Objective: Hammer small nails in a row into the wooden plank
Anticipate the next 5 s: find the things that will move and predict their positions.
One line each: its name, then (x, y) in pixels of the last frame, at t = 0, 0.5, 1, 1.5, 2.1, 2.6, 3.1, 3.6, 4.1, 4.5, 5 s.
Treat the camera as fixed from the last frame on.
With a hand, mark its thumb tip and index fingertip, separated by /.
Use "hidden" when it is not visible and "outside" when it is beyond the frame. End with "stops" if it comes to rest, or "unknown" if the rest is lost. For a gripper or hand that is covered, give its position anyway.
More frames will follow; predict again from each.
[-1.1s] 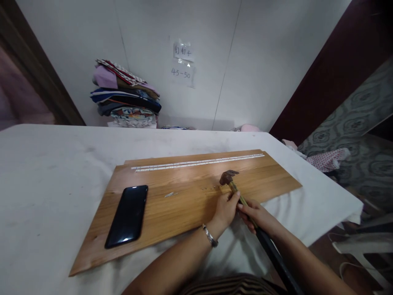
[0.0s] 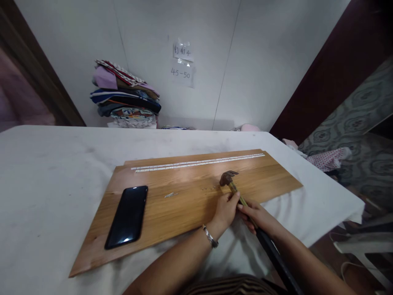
claw hammer with yellow and black handle: (248, 211) (249, 211) (249, 211) (249, 211) (256, 207) (251, 194) (253, 193) (258, 194) (260, 199) stops
small metal nail: hidden hidden hidden hidden hidden hidden hidden hidden hidden (180, 186) (226, 182)
left hand: (239, 192)/(241, 202) (239, 193)/(241, 202) (240, 192)/(241, 202) (240, 193)/(241, 202) (239, 190)/(241, 200) (174, 195)/(176, 198) (176, 195)/(175, 200) (174, 185)/(175, 190) (173, 188)/(178, 188) (175, 189)/(177, 186) (218, 180)/(219, 183)
right hand: (237, 204)/(241, 210) (237, 204)/(242, 211) (237, 204)/(241, 211) (237, 205)/(242, 211) (248, 202)/(246, 203) (247, 187)/(240, 189) (251, 187)/(243, 189) (255, 186)/(247, 187) stops

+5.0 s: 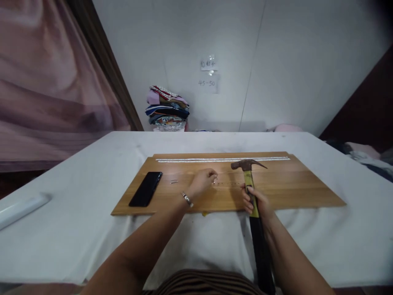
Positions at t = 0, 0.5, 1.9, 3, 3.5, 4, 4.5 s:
small metal nail: (217, 176) (229, 177) (227, 182) stops
left hand: (216, 176)/(217, 179) (226, 178)/(228, 181) (221, 196)/(220, 201) stops
right hand: (248, 187)/(242, 188) (248, 186)/(242, 187) (245, 193)/(239, 179) (240, 195)/(235, 180) (241, 194)/(237, 179) (240, 195)/(235, 180) (238, 196)/(234, 182)

